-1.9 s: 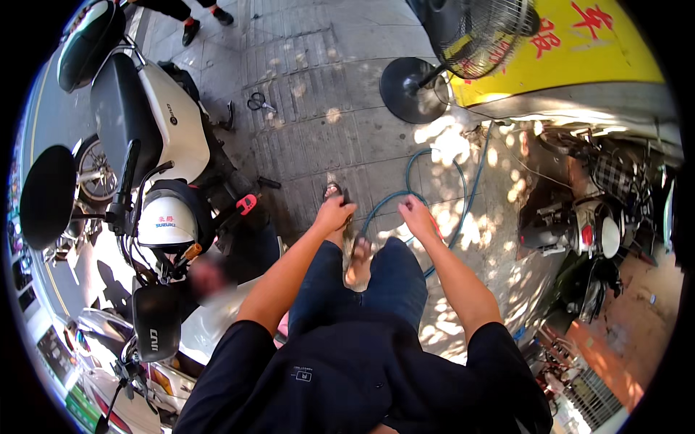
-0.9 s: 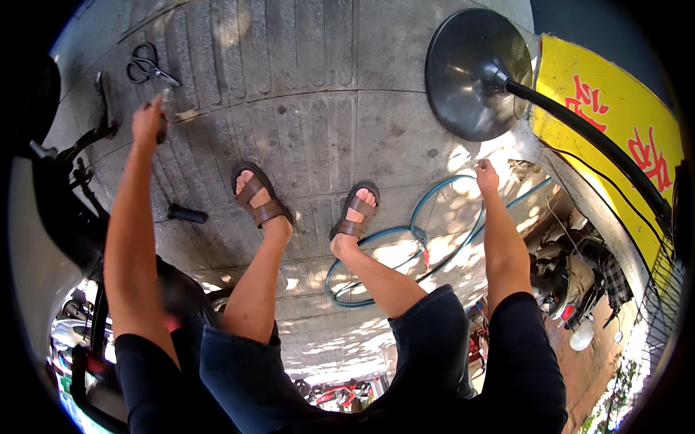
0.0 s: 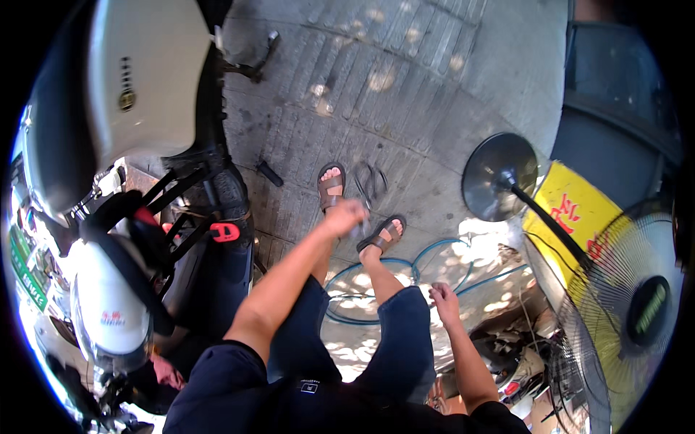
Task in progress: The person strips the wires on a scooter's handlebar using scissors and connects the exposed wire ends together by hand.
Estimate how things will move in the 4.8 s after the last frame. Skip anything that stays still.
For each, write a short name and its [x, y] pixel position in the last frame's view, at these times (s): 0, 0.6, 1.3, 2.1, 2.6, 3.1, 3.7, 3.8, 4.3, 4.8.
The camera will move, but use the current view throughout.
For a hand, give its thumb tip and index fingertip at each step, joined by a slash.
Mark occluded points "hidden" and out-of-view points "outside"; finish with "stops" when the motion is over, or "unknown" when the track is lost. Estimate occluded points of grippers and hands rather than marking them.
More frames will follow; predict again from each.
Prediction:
black-handled scissors: [368, 191] outside outside [154, 429] [136, 418] [145, 382] [146, 369] [156, 368] [159, 338] [173, 309]
roll of black electrical tape: [356, 228] [300, 418] [233, 418] [164, 410] [139, 385] [155, 362] hidden hidden hidden hidden
long black cable: hidden hidden hidden hidden hidden hidden hidden hidden [94, 303] [80, 358]
left hand: [365, 210]/[360, 214] [311, 413]/[317, 408] [222, 409]/[217, 407] [174, 415]/[154, 406] [131, 376]/[136, 374] [162, 336]/[164, 328] [143, 322]/[147, 319] [132, 310]/[136, 307] [84, 304]/[85, 298] [70, 372]/[74, 383]
right hand: [432, 291]/[432, 285] [359, 403]/[340, 403] [239, 425]/[219, 421] [162, 415]/[150, 400] [145, 393]/[128, 389] [156, 366]/[155, 359] [158, 344]/[161, 342] [165, 341]/[169, 337] [173, 313]/[167, 304] [187, 293]/[180, 282]

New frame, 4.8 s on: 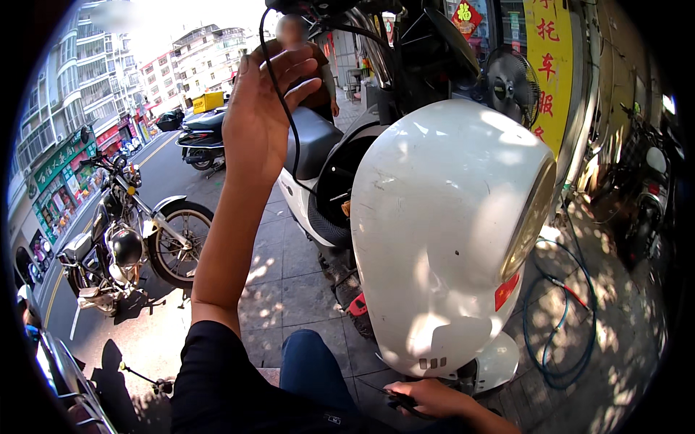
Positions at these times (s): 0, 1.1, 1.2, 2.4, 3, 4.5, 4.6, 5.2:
black-handled scissors: [397, 399] hidden hidden [441, 22] [436, 33] [466, 57] [465, 57] [467, 62]
long black cable: [289, 114] [305, 57] stops
short handlebar wire lead: hidden [372, 25] [375, 26] [399, 11] [394, 11] stops
left hand: [254, 64]/[287, 46] [369, 27]/[376, 14] [373, 28]/[378, 13] [311, 60]/[296, 43] [380, 25]/[377, 8] [395, 23]/[402, 17] stops
right hand: [399, 411]/[385, 388] [428, 412]/[428, 401] [427, 416]/[426, 404] [407, 39]/outside [408, 43]/outside [470, 104]/[479, 38] [475, 99]/[479, 34] [468, 103]/[479, 44]

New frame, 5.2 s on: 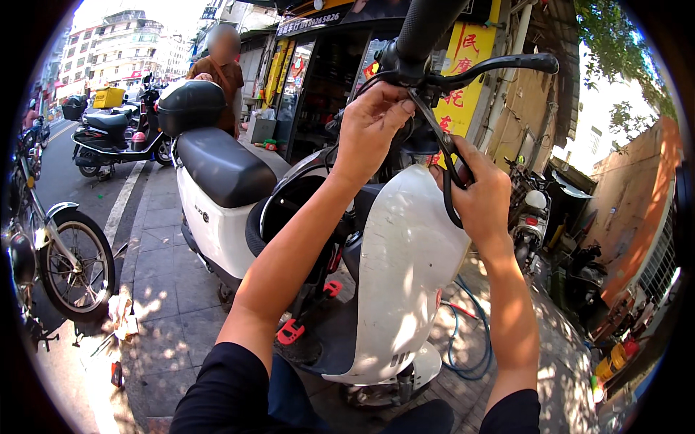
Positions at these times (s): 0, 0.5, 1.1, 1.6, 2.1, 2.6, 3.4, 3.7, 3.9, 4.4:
black-handled scissors: [443, 146] [439, 149] [435, 153] [434, 155] [453, 155] [443, 141] [432, 150] [433, 150] [434, 152] [460, 152]
roll of black electrical tape: hidden [459, 177] hidden hidden [470, 180] [454, 174] [429, 165] hidden hidden hidden
left hand: [411, 104]/[410, 100] [411, 104]/[407, 101] [407, 102]/[413, 99] [403, 102]/[410, 102] [403, 105]/[408, 101] [397, 94]/[410, 98] stops
right hand: [437, 172]/[453, 137] [433, 171]/[451, 140] [418, 175]/[435, 150] [419, 172]/[434, 150] [442, 176]/[460, 142] [438, 166]/[448, 132] [414, 172]/[431, 142] [416, 175]/[435, 146] [416, 175]/[437, 146] [432, 169]/[445, 149]

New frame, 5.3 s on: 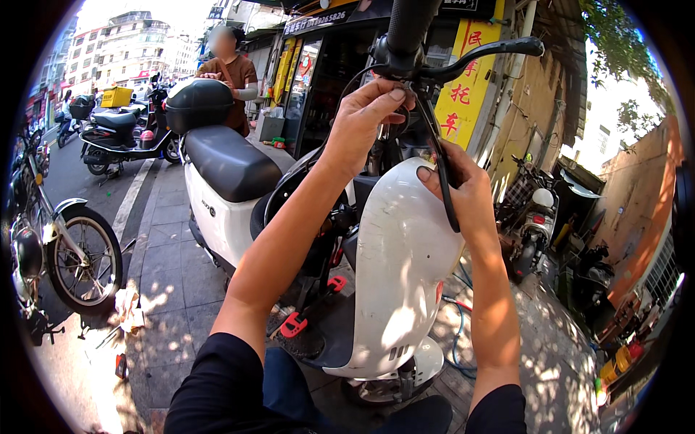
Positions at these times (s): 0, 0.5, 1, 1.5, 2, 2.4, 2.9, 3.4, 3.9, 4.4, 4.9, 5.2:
black-handled scissors: [438, 149] [427, 149] [432, 153] [433, 150] [423, 156] [460, 155] [445, 171] [436, 151] [423, 162] [441, 154] [445, 157] [439, 152]
left hand: [395, 91]/[407, 93] [392, 89]/[405, 85] [392, 92]/[402, 91] [392, 92]/[402, 90] [394, 91]/[404, 89] [398, 92]/[407, 89] [394, 100]/[392, 92] [395, 92]/[398, 90] stops
right hand: [420, 171]/[436, 142] [409, 165]/[418, 147] [410, 164]/[416, 151] [415, 168]/[439, 142] [402, 166]/[409, 152] [437, 156]/[447, 145] [428, 192]/[448, 164] [422, 175]/[442, 148] [421, 181]/[438, 152] [429, 175]/[447, 148] stops

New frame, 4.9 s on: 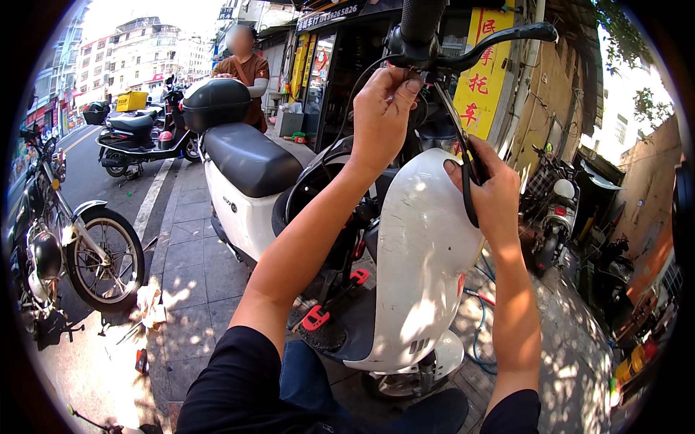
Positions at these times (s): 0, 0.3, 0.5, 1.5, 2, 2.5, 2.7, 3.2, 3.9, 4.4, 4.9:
black-handled scissors: [464, 146] [458, 142] [453, 138] [453, 131] [453, 131] [444, 138] [443, 138] [508, 152] [446, 146] [444, 133] [442, 131]
right hand: [448, 165]/[468, 138] [446, 161]/[467, 134] [439, 158]/[459, 131] [447, 153]/[463, 123] [445, 151]/[461, 120] [431, 155]/[453, 128] [429, 156]/[452, 129] [493, 144]/[509, 134] [438, 169]/[457, 137] [436, 153]/[452, 124] [435, 151]/[451, 124]

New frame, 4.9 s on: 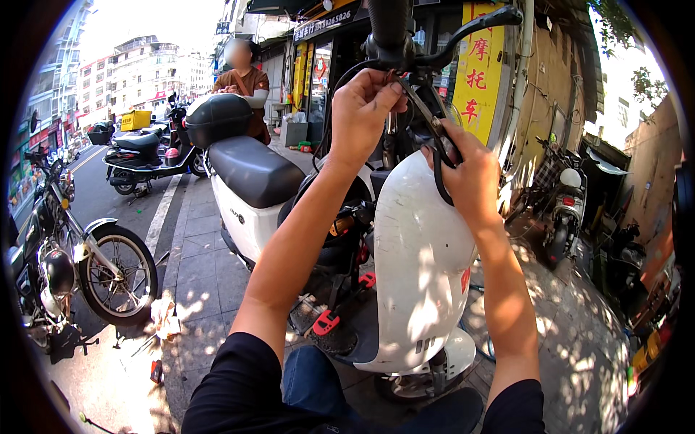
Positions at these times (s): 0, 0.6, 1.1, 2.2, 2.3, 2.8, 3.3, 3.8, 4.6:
black-handled scissors: [433, 130] [436, 135] [433, 132] [491, 144] [490, 142] [547, 321] [473, 404] [500, 370] [455, 131]
long black cable: [327, 111] [327, 111] [327, 111] [327, 111] [327, 111] [327, 125] [327, 139] [393, 118] [404, 110]
left hand: [398, 84]/[399, 83] [397, 86]/[398, 82] [395, 82]/[397, 83] [394, 86]/[396, 83] [393, 87]/[395, 85] [259, 239]/[269, 247] [314, 141]/[325, 135] [392, 123]/[402, 128] [404, 112]/[414, 115]
right hand: [429, 151]/[442, 122] [429, 153]/[443, 124] [426, 150]/[439, 120] [468, 145]/[491, 124] [467, 147]/[491, 124] [540, 319]/[541, 315] [470, 406]/[473, 400] [501, 377]/[502, 371] [454, 154]/[463, 113]

